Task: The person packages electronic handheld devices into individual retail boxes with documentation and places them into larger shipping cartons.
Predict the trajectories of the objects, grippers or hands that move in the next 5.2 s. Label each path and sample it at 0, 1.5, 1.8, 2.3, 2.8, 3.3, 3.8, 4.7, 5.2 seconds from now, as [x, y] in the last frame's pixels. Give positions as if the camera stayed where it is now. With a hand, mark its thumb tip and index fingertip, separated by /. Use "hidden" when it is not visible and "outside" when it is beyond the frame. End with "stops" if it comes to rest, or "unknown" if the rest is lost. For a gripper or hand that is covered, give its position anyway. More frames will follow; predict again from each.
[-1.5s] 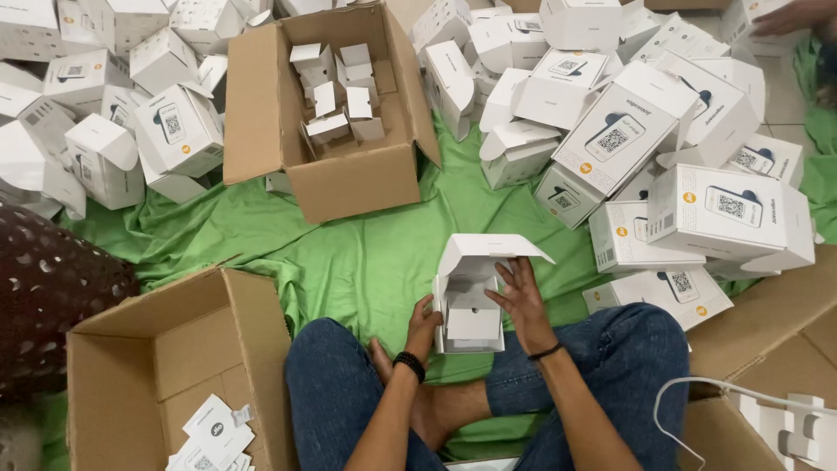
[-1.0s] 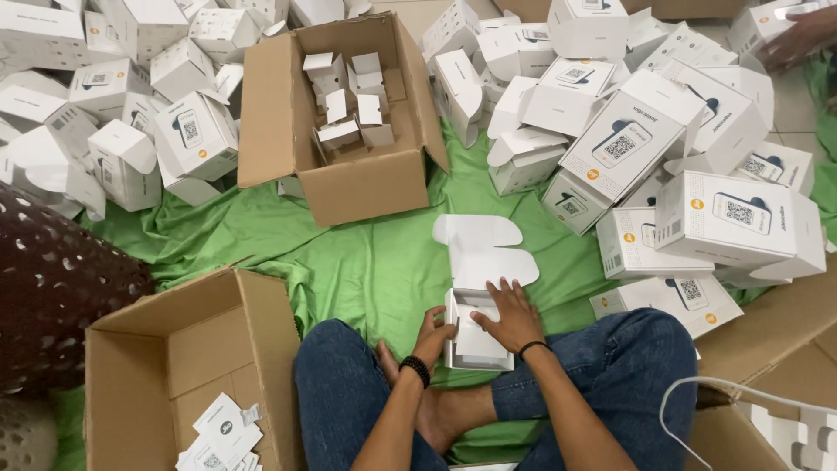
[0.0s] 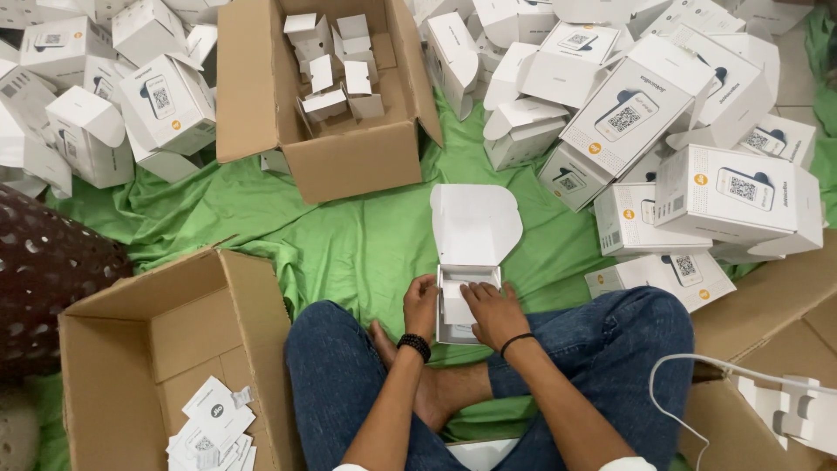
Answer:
white retail box with QR print: [471, 288] [481, 285] [477, 287] [473, 271] stops
white folded cardboard insert: [460, 302] [390, 105] stops
white slotted cardboard insert: hidden [476, 303] [481, 286] [829, 340] [804, 361] stops
white card with QR code: hidden [473, 310] [473, 310] [473, 310] [473, 310] [467, 309] [470, 311] [450, 291] [470, 259]
left hand: [434, 286]/[435, 277] [441, 279]/[444, 276] [437, 279]/[435, 274] [538, 317]/[540, 296] [475, 284]/[472, 265] [438, 280]/[433, 266] [438, 280]/[436, 270] [443, 286]/[440, 278] [403, 272]/[410, 269]
right hand: [480, 326]/[465, 284] [467, 316]/[465, 286] [489, 302]/[484, 274] [803, 355]/outside [565, 289]/[575, 257] [478, 291]/[474, 276] [481, 297]/[475, 282] [487, 267]/[484, 260] [484, 256]/[484, 251]

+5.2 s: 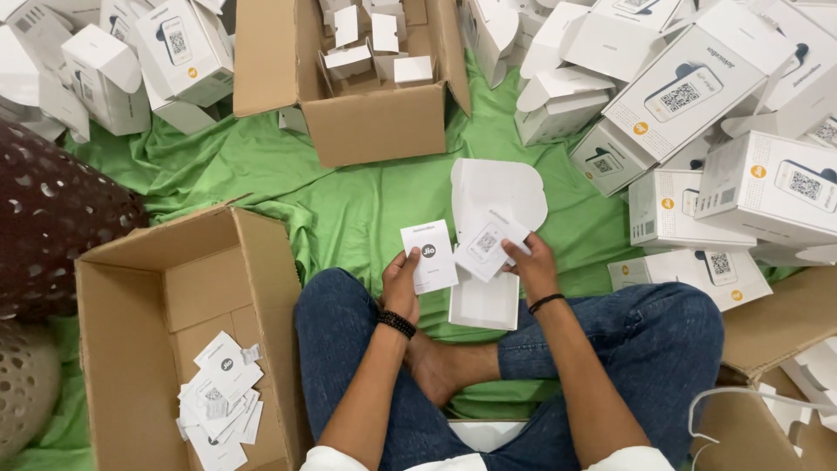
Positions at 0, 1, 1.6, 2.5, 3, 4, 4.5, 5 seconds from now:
white card with QR code: [489, 243] [425, 270] [219, 400] [243, 402] stops
white leaflet with round logo: [429, 255] [412, 250] hidden hidden hidden hidden hidden hidden
left hand: [418, 253]/[426, 250] [424, 270]/[419, 257] [214, 392]/[160, 395] [439, 235]/[446, 232] [450, 251]/[449, 229] [446, 243]/[441, 246] [444, 247]/[450, 238] [446, 242]/[454, 235]
right hand: [504, 241]/[504, 235] [437, 265]/[435, 257] [452, 249]/[447, 244] [523, 235]/[508, 237] [542, 239]/[528, 237] [512, 252]/[514, 244] [546, 234]/[525, 220] [540, 233]/[531, 218]

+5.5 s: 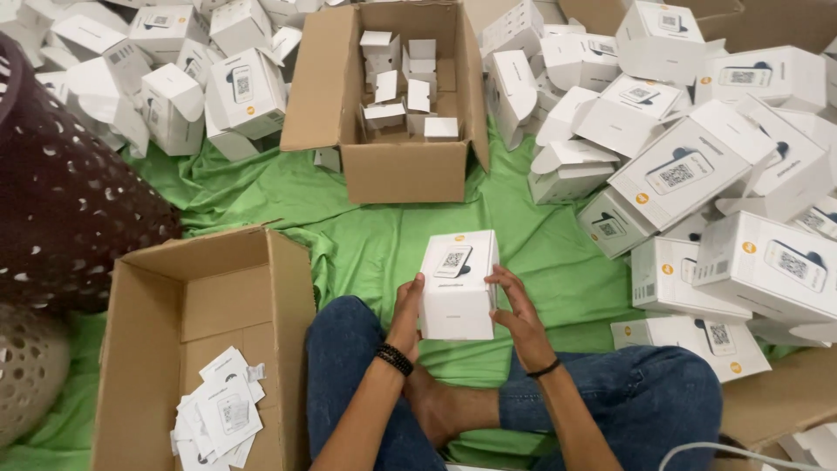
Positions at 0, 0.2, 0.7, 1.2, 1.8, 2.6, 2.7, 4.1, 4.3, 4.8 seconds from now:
white retail box with QR print: [459, 284] [417, 271] [148, 27] [177, 49] stops
white retail box with QR print: [774, 268] [774, 268] [774, 268] [774, 268] [783, 260] [556, 261] [538, 265] [494, 285] [497, 284] [476, 299]
left hand: [419, 278]/[426, 285] [375, 280]/[390, 277] [251, 45]/[259, 46] [549, 257]/[553, 258] [739, 302]/[799, 221] [530, 309]/[529, 230] [505, 315]/[508, 238] [477, 295]/[473, 281] [477, 293]/[470, 283] [390, 255]/[407, 253]
right hand: [493, 314]/[490, 277] [467, 314]/[462, 278] [478, 309]/[474, 298] [578, 282]/[579, 268] [746, 317]/[754, 314] [612, 273]/[590, 258] [591, 271]/[569, 258] [501, 320]/[521, 297] [511, 299]/[526, 290] [491, 336]/[509, 338]

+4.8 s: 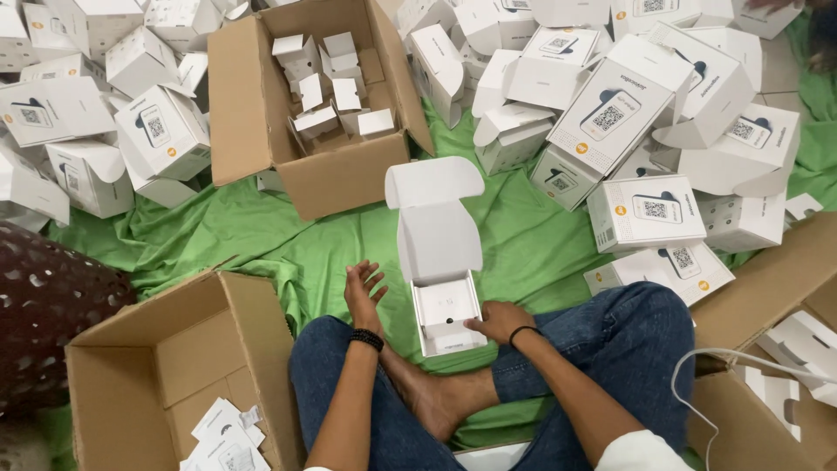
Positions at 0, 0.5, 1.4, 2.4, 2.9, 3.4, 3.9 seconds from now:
white folded cardboard insert: [446, 309] [416, 306] [327, 103] [353, 65] stops
white slotted cardboard insert: hidden hidden [451, 307] [502, 272] outside hidden hidden
left hand: [349, 268]/[368, 261] [392, 270]/[407, 272] [375, 258]/[394, 259] [464, 253]/[466, 251] [622, 270]/[626, 264] [442, 264]/[445, 260] [410, 286]/[410, 283]
right hand: [466, 322]/[485, 319] [448, 325]/[433, 290] [364, 119]/[360, 120] [534, 301]/[530, 284] [816, 328]/outside [467, 302]/[461, 275] [454, 316]/[446, 287]

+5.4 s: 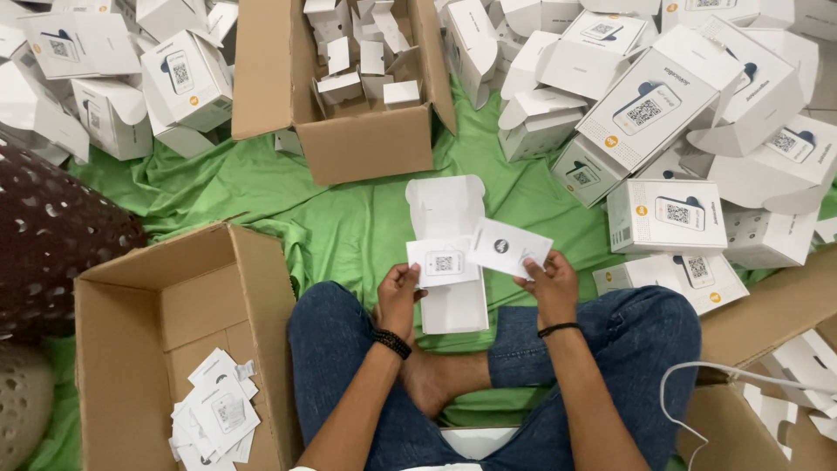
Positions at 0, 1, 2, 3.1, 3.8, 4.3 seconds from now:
white retail box with QR print: [451, 262] [451, 262] [451, 262] [452, 303] [426, 274] [164, 60]
white leaflet with round logo: [507, 247] [443, 279] [207, 426] [207, 426] [207, 426] hidden
left hand: [419, 268]/[422, 272] [440, 277]/[440, 271] [341, 282]/[324, 264] [420, 278]/[422, 260] [401, 245]/[384, 229] [147, 116]/[161, 126]
right hand: [524, 263]/[528, 254] [454, 280]/[462, 272] [484, 241]/[488, 231] [483, 272]/[480, 265] [474, 252]/[468, 234] [425, 326]/[425, 272]

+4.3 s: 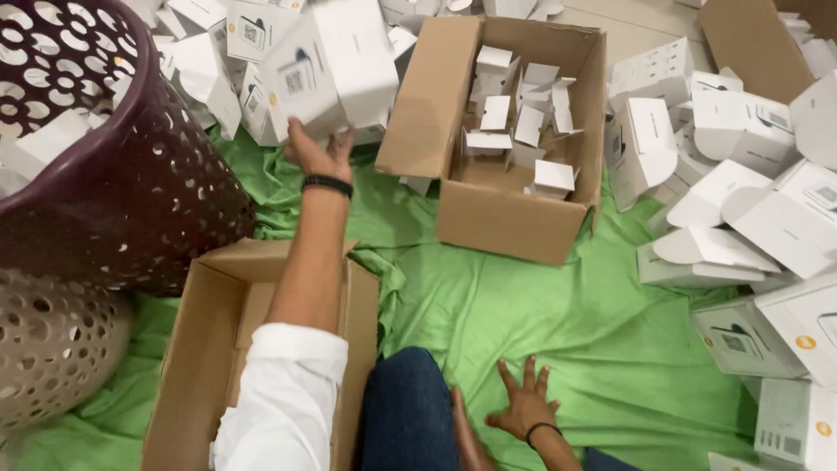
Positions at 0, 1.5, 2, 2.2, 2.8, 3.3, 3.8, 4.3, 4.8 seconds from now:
white retail box with QR print: [804, 314] outside [822, 328] [685, 369] [611, 386] [617, 371] [595, 389] [562, 384] [563, 383]
left hand: [290, 120]/[294, 127] outside [777, 389]/[805, 286] [624, 414]/[676, 344] [591, 431]/[616, 392] [589, 388]/[577, 359] [563, 365]/[561, 371] [559, 361]/[555, 341] [543, 422]/[566, 374]
right hand: [485, 423]/[500, 359] [807, 412]/[834, 391] outside [740, 406]/[733, 381] [641, 424]/[626, 405] [628, 438]/[638, 392] [586, 462]/[580, 414] [566, 470]/[561, 447] outside/[559, 449]

